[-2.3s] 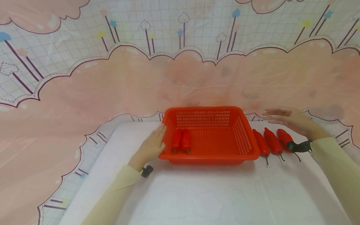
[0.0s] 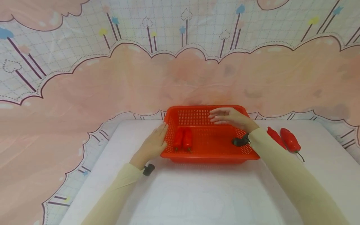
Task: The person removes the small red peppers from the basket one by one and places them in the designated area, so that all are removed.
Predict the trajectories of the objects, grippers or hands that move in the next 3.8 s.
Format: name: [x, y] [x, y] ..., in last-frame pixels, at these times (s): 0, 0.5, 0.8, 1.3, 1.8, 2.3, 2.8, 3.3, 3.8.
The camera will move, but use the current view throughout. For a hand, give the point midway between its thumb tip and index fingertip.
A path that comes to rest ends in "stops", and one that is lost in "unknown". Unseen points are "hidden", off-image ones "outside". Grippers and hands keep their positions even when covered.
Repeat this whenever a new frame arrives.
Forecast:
right hand: [209, 116] [197, 117] [191, 120] [186, 126] [189, 128] [189, 132] [187, 134] stops

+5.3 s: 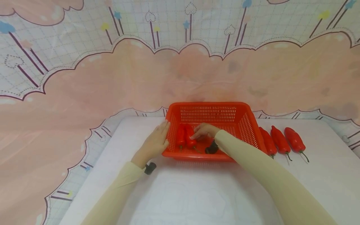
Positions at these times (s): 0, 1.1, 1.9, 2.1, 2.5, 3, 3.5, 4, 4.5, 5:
small red pepper: [191, 136] [191, 134] [190, 131] [190, 131] [189, 129] [190, 125] [190, 123] [190, 119] [193, 116] [197, 114]
right hand: [189, 135] [188, 134] [189, 131] [189, 131] [188, 129] [189, 125] [189, 123] [190, 119] [193, 117] [198, 115]

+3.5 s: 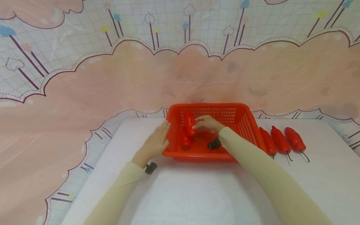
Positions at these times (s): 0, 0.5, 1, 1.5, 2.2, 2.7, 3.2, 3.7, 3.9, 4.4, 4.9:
small red pepper: [190, 124] [190, 119] [192, 116] [197, 114] [204, 114] [212, 115] [223, 114] [237, 112] [243, 112] [259, 109] [276, 108]
right hand: [189, 124] [190, 120] [193, 118] [198, 116] [204, 115] [213, 116] [223, 117] [237, 116] [243, 115] [259, 112] [276, 111]

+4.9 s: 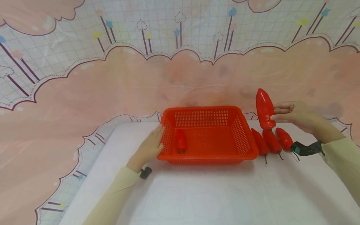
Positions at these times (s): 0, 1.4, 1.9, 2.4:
small red pepper: [265, 109] [295, 119] [300, 124] [304, 128]
right hand: [266, 112] [294, 121] unknown

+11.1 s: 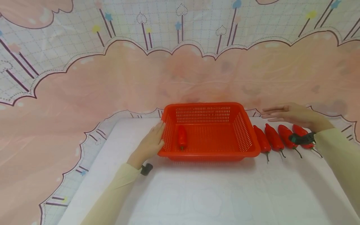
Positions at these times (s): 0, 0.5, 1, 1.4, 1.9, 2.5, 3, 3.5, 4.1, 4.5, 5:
right hand: [261, 114] [245, 116] [232, 118] [224, 118] [215, 119] [207, 117] [200, 118] [191, 121] [179, 124] [181, 126] [184, 128]

